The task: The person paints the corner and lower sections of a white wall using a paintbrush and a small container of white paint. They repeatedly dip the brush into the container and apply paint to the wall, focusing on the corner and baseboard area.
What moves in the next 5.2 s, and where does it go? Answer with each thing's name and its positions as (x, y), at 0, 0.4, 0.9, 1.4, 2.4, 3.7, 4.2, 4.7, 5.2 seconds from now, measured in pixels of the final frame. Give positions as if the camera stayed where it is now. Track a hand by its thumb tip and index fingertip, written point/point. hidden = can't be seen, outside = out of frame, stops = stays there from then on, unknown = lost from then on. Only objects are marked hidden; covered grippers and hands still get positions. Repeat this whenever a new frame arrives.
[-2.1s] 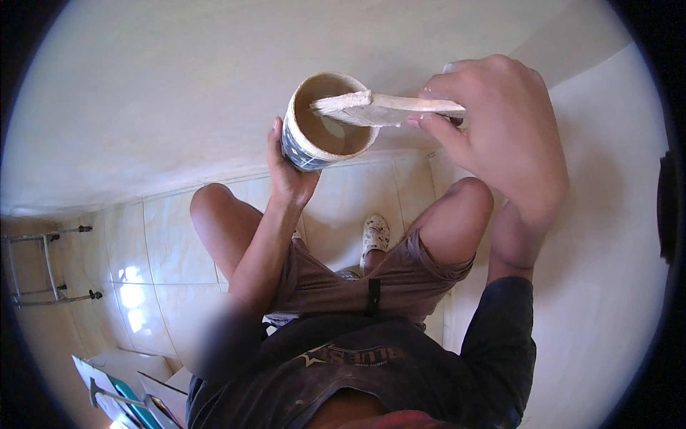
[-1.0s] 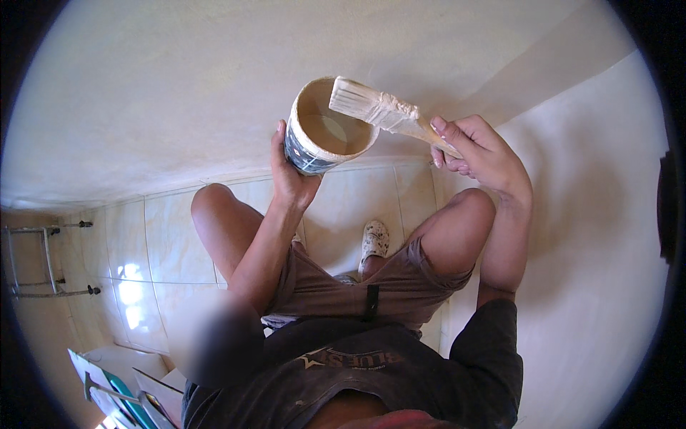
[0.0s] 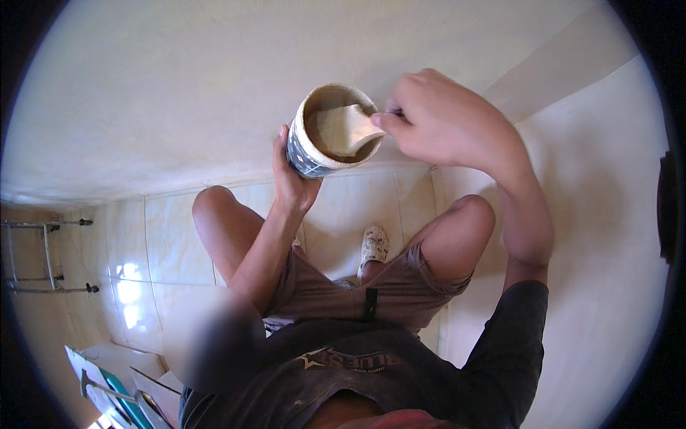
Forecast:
small Vitex paint tub: (332, 131) (329, 131) (322, 131) (332, 129) (327, 136) (282, 118) (220, 142) (207, 141) (197, 146)
wooden paintbrush with orange tip: (359, 128) (351, 131) (381, 130) (372, 131) (405, 115) (373, 183) (355, 173) (391, 174) (297, 178)
left hand: (278, 128)/(308, 112) (271, 132)/(300, 113) (274, 128)/(302, 113) (274, 127)/(301, 107) (275, 130)/(303, 113) (249, 126)/(290, 103) (208, 146)/(253, 109) (196, 146)/(231, 112) (192, 149)/(223, 113)
right hand: (381, 118)/(408, 121) (372, 133)/(391, 147) (418, 146)/(420, 151) (415, 134)/(419, 124) (445, 105)/(452, 117) (372, 205)/(376, 202) (345, 190)/(349, 185) (377, 188)/(385, 181) (302, 193)/(303, 185)

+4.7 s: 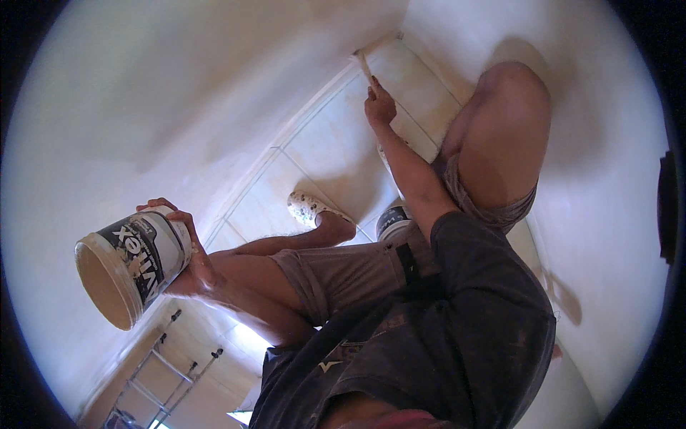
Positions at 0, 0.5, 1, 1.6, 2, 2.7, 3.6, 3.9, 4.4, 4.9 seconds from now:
small Vitex paint tub: (134, 265) (130, 280) (138, 286) (145, 288) (141, 286) (136, 285) (134, 280) (132, 272) (133, 271) (140, 273)
wooden paintbrush with orange tip: (366, 71) (283, 145) (291, 144) (378, 83) (314, 130) (307, 123) (375, 60) (401, 51) (371, 68) (305, 126)
left hand: (131, 278)/(126, 225) (131, 284)/(122, 237) (140, 295)/(128, 248) (145, 297)/(134, 252) (143, 295)/(130, 246) (138, 291)/(126, 238) (137, 290)/(126, 235) (136, 286)/(127, 230) (136, 279)/(126, 230) (140, 286)/(129, 241)
right hand: (363, 95)/(366, 83) (299, 153)/(294, 146) (295, 152)/(296, 143) (372, 94)/(371, 99) (328, 133)/(330, 129) (321, 130)/(324, 129) (374, 69)/(377, 72) (389, 62)/(389, 68) (367, 78)/(372, 80) (316, 141)/(315, 129)

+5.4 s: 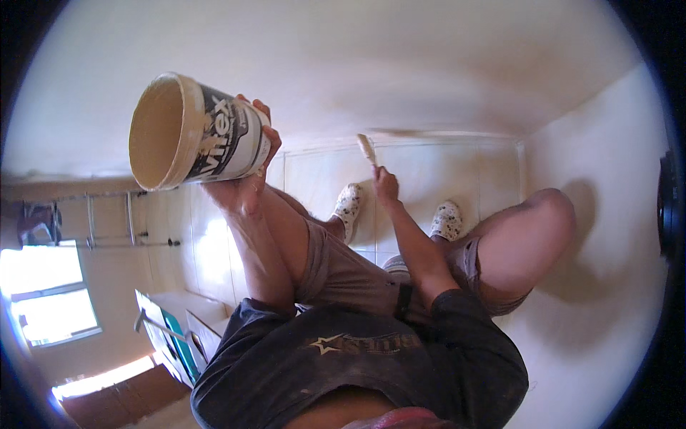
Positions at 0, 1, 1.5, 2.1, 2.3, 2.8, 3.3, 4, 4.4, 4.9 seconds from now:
small Vitex paint tub: (197, 134) (201, 184) (197, 191) (198, 191) (197, 194) (195, 195) (193, 195) (194, 186) (213, 156) (205, 154)
wooden paintbrush with orange tip: (369, 153) (348, 144) (364, 143) (330, 150) (326, 152) (402, 146) (340, 154) (436, 137) (451, 138) hidden
left hand: (178, 152)/(203, 106) (198, 183)/(213, 145) (190, 194)/(204, 154) stops
right hand: (374, 167)/(379, 176) (340, 150)/(343, 155) (364, 150)/(370, 158) (332, 160)/(336, 166) (327, 165)/(335, 164) (400, 157)/(402, 160) (353, 167)/(352, 156) (441, 149)/(446, 147) (468, 156)/(475, 143) unknown

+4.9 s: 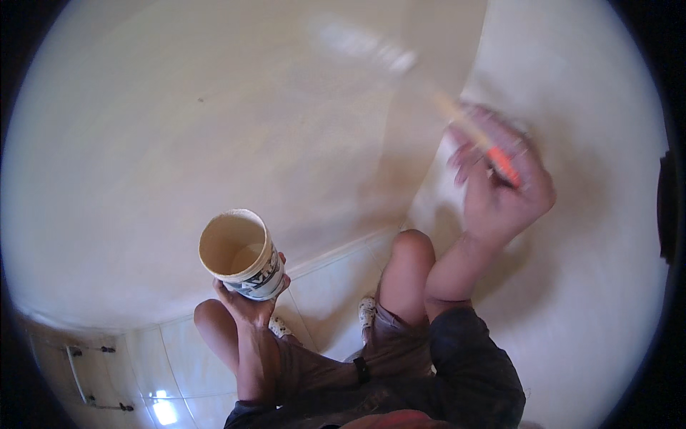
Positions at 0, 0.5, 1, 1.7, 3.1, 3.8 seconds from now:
wooden paintbrush with orange tip: (413, 75) (423, 29) (422, 50) (409, 135) (372, 199) (364, 224)
left hand: (214, 272)/(248, 241) (216, 270)/(246, 241) (213, 270)/(244, 240) (216, 272)/(245, 241) (233, 265)/(247, 230) (230, 269)/(244, 231)
right hand: (458, 131)/(470, 110) (442, 50)/(445, 41) (440, 70)/(443, 67) (421, 164)/(422, 161) (380, 221)/(381, 220) (372, 243)/(372, 237)

